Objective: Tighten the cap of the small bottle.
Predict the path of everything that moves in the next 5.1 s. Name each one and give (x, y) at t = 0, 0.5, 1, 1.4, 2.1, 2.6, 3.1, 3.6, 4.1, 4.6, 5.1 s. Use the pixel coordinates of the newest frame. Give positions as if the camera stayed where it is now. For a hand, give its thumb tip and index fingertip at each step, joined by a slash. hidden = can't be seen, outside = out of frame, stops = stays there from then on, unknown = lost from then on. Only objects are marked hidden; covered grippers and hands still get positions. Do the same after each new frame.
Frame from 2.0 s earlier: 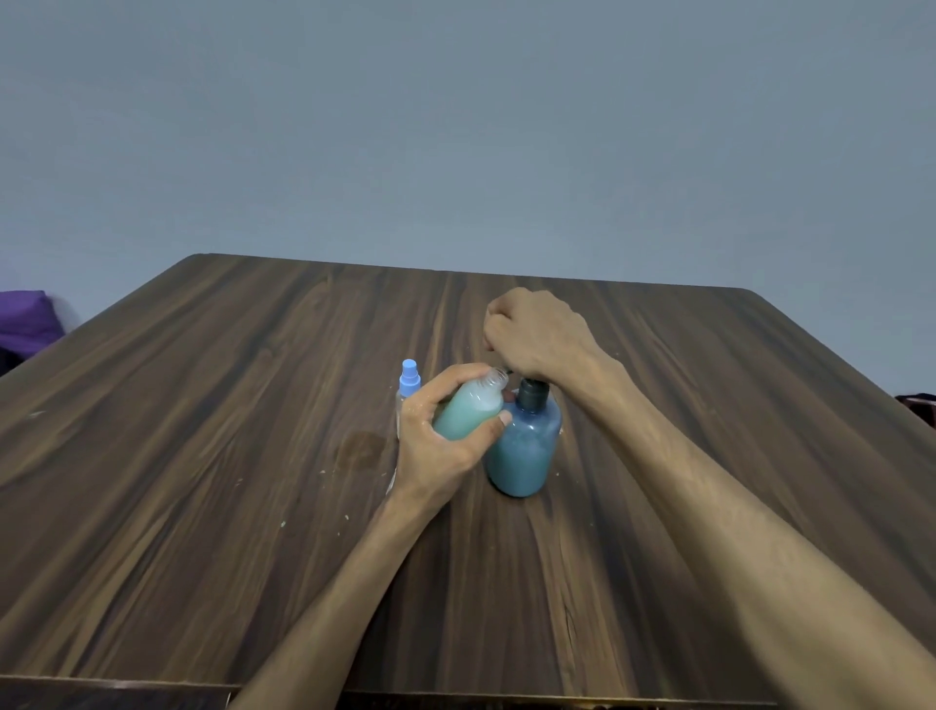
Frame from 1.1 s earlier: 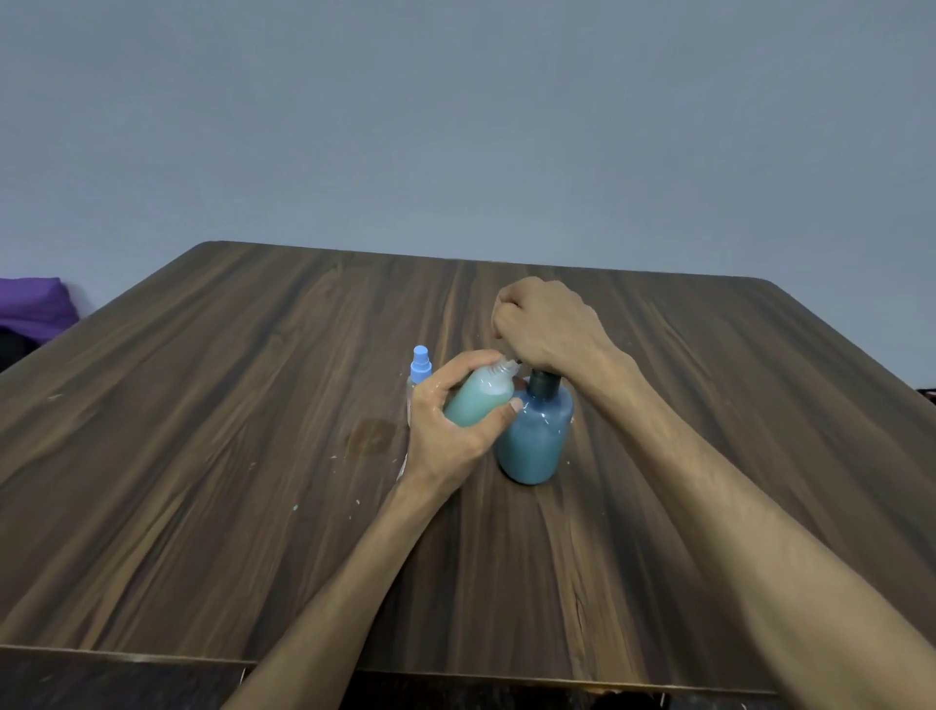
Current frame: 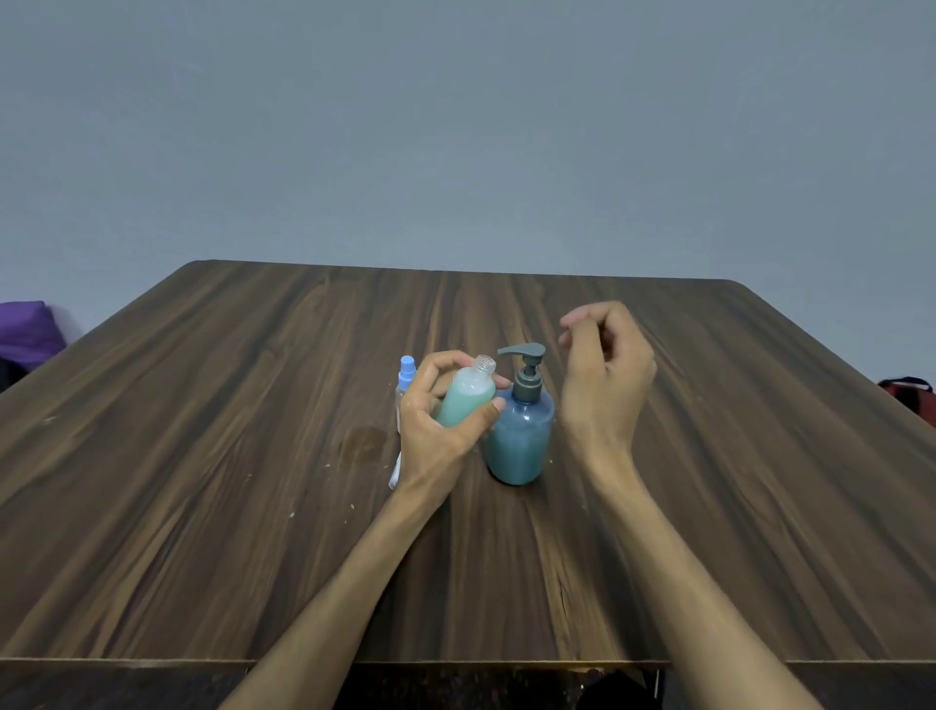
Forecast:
small bottle of mint-green liquid: (467, 394) (456, 397) (432, 385) (429, 383) (432, 387) (433, 388) (438, 394) (437, 398) stops
white spray cap with tube: (395, 473) hidden hidden hidden (562, 314) (500, 268) (450, 333) (451, 347) stops
left hand: (496, 396)/(471, 371) (484, 398)/(451, 375) (464, 381)/(432, 361) (460, 379)/(427, 359) (460, 385)/(428, 364) (459, 390)/(429, 364) (467, 392)/(439, 365) (466, 395)/(442, 370) (464, 401)/(447, 369) stops
right hand: (584, 328)/(562, 334) (457, 486)/(457, 488) (398, 500)/(400, 445) (405, 486)/(412, 475) (539, 313)/(536, 332) (482, 270)/(497, 309) (440, 343)/(453, 358) (459, 364)/(444, 358) (457, 369)/(439, 359) (448, 370)/(437, 368) (427, 369)/(441, 348)

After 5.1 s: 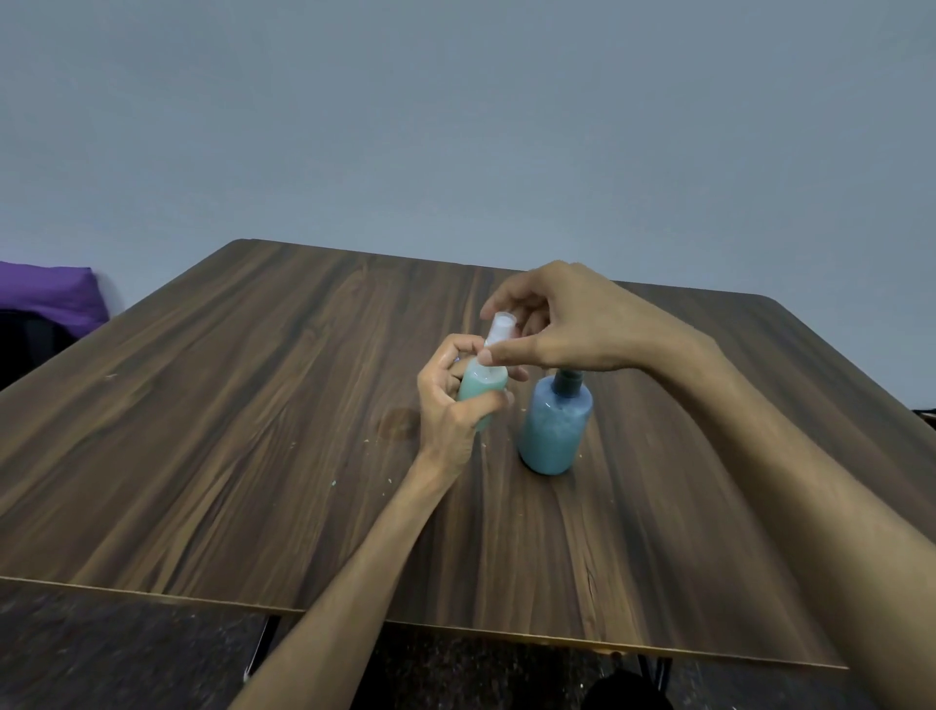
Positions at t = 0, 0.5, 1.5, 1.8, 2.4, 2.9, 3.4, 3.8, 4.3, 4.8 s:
small bottle of mint-green liquid: (481, 388) (480, 388) (471, 431) (470, 430) (467, 429) (464, 429) (465, 428) (465, 426) (466, 426) (474, 425)
white spray cap with tube: (499, 334) (499, 333) (495, 389) (491, 386) (488, 380) (489, 386) (490, 389) (490, 387) (493, 387) (498, 378)
left hand: (505, 392)/(492, 358) (501, 390)/(487, 360) (488, 447)/(487, 402) (486, 445)/(487, 399) (485, 443)/(482, 406) (487, 442)/(482, 405) (487, 444)/(478, 408) (488, 440)/(477, 405) (493, 438)/(475, 406) (509, 421)/(484, 393)
right hand: (480, 353)/(493, 335) (479, 357)/(499, 358) (489, 412)/(475, 372) (482, 409)/(477, 381) (455, 402)/(497, 406) (472, 406)/(480, 390) (467, 403)/(490, 393) (477, 404)/(488, 403) (466, 399)/(499, 419) (477, 383)/(495, 397)

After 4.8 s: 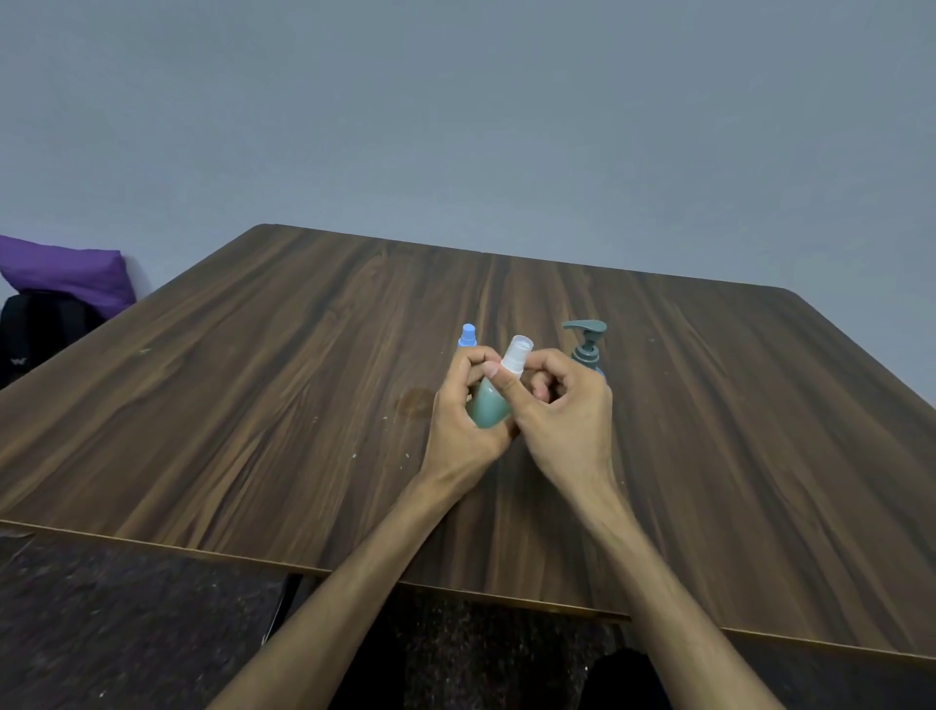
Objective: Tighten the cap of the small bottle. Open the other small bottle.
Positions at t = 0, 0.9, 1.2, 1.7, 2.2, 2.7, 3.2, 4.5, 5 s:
small bottle of mint-green liquid: (490, 403) (499, 396) (445, 381) (447, 364) hidden hidden hidden (466, 361) (466, 361)
white spray cap with tube: (515, 357) (504, 357) (442, 347) (445, 330) (453, 325) stops
small clear bottle with label: hidden (478, 371) (478, 371) (478, 371) (478, 371) (484, 374) (525, 418) (534, 425) (526, 422)
blue spray cap with tube: (468, 337) (468, 337) (468, 337) (468, 337) (468, 337) (488, 363) (502, 377) (511, 372) (512, 367)
left hand: (524, 400)/(501, 373) (503, 410)/(480, 381) (458, 398)/(429, 375) (459, 381)/(431, 361) (491, 342)/(469, 322) (499, 361)/(488, 357) (512, 369)/(492, 363) (535, 381)/(509, 392) (519, 384)/(516, 377)
right hand: (494, 362)/(511, 376) (588, 364)/(576, 359) (638, 348)/(618, 367) (580, 346)/(578, 349) (570, 367)/(580, 345) (629, 378)/(631, 375) (512, 411)/(519, 388) (506, 419)/(506, 396) (502, 410)/(513, 386)

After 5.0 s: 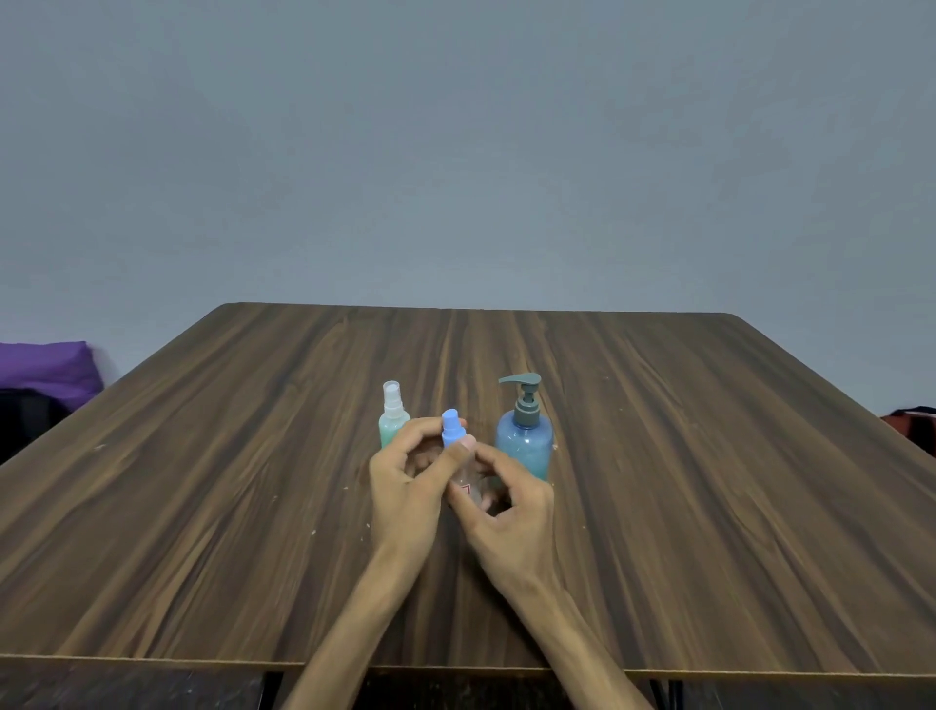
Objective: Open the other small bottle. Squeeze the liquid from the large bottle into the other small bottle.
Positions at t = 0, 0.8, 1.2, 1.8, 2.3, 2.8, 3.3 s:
small clear bottle with label: (468, 482) (469, 480) (481, 473) (475, 476) (467, 477) (468, 476) (473, 436)
blue spray cap with tube: (453, 427) (362, 419) (368, 472) (405, 477) stops
left hand: (464, 442)/(461, 436) (387, 416)/(375, 413) (391, 476)/(377, 457) (420, 480)/(416, 473) (462, 470)/(458, 447) (482, 474)/(468, 449) (490, 433)/(480, 402)
right hand: (450, 470)/(460, 444) (450, 478)/(472, 458) (461, 471)/(488, 454) (454, 474)/(479, 458) (457, 476)/(471, 458) (519, 474)/(512, 456) (518, 357)/(492, 393)

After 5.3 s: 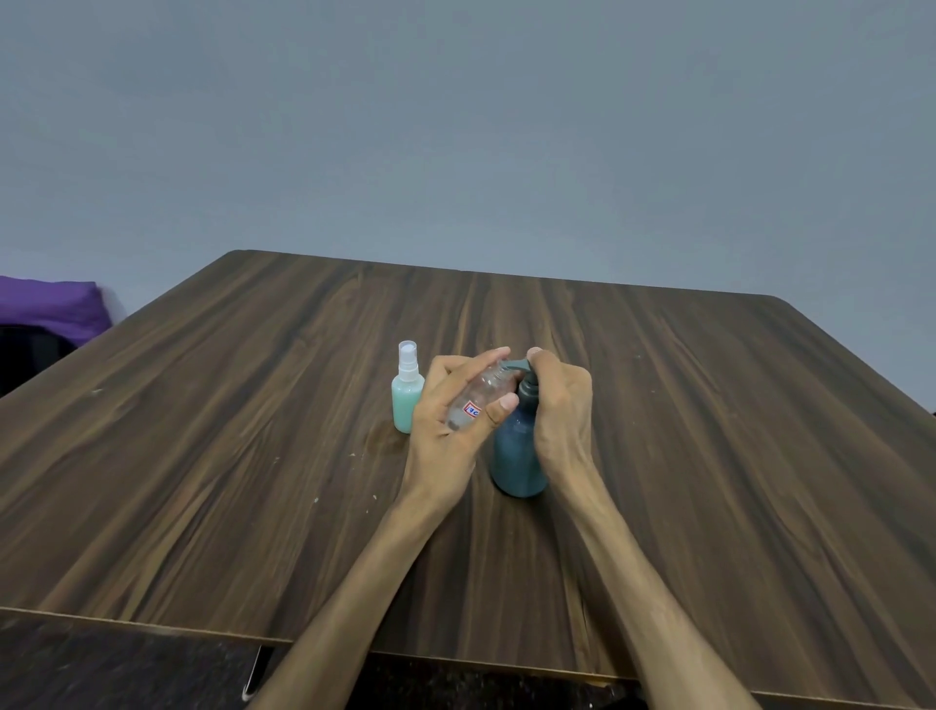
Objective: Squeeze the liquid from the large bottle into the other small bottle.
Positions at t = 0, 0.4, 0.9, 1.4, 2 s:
right hand: (536, 351)/(518, 379) (523, 344)/(500, 379) (526, 343)/(502, 379) (531, 351)/(516, 394) (531, 352)/(508, 404)

